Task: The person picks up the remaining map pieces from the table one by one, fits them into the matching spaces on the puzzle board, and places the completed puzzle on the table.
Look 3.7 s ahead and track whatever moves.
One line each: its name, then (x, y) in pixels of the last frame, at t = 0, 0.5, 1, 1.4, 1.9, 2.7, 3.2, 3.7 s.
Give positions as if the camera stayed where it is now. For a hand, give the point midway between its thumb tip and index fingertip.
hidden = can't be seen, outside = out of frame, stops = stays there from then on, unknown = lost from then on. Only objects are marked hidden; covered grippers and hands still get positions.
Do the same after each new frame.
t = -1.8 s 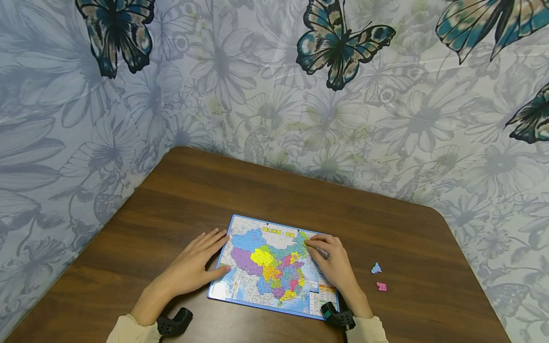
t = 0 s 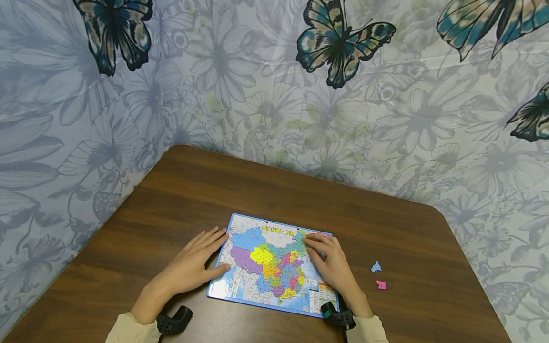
right hand: (305, 247) (305, 249) (312, 249) (320, 252) (334, 254) (353, 256) (364, 257) (372, 259)

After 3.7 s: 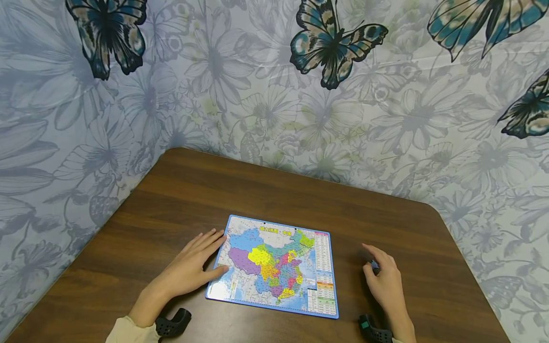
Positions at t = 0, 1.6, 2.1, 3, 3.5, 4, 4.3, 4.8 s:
blue map puzzle piece: (374, 265) (370, 262) (369, 260) (363, 260) (363, 260) (359, 259) stops

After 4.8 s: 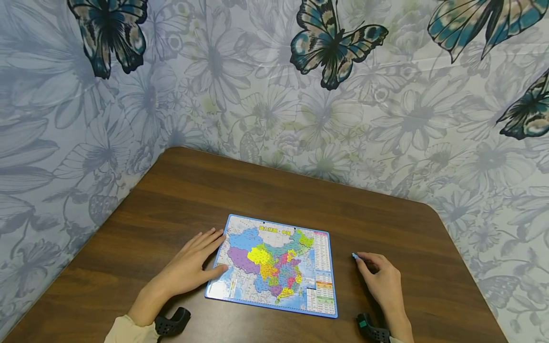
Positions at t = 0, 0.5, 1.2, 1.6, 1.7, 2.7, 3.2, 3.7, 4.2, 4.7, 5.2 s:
blue map puzzle piece: (355, 256) (352, 253) (343, 249) (334, 245) (333, 244) (314, 242) (308, 244) (303, 246) stops
right hand: (359, 260) (356, 257) (347, 254) (337, 249) (336, 249) (318, 247) (310, 248) (305, 250) stops

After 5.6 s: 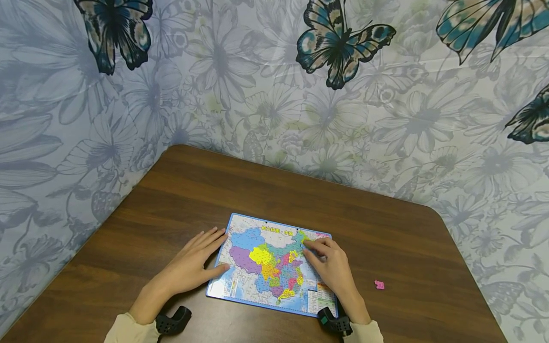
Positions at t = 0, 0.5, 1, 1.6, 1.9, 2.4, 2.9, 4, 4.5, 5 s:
right hand: (304, 251) (303, 253) (305, 254) (316, 255) (323, 256) (336, 257) (353, 261) (380, 283) stops

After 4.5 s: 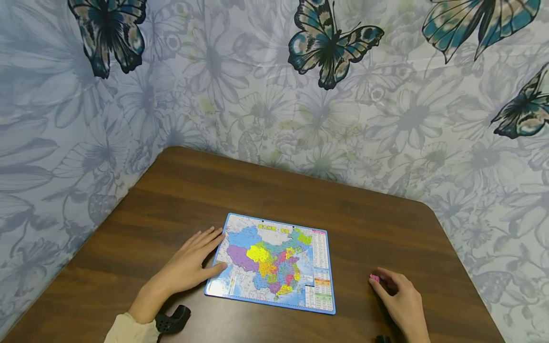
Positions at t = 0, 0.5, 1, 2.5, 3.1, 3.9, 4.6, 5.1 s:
pink map puzzle piece: (374, 278) (374, 276) (368, 269) (334, 250) (314, 247) (305, 250) (298, 252) (298, 252)
right hand: (374, 279) (374, 278) (371, 272) (336, 252) (314, 251) (305, 253) (296, 256) (296, 258)

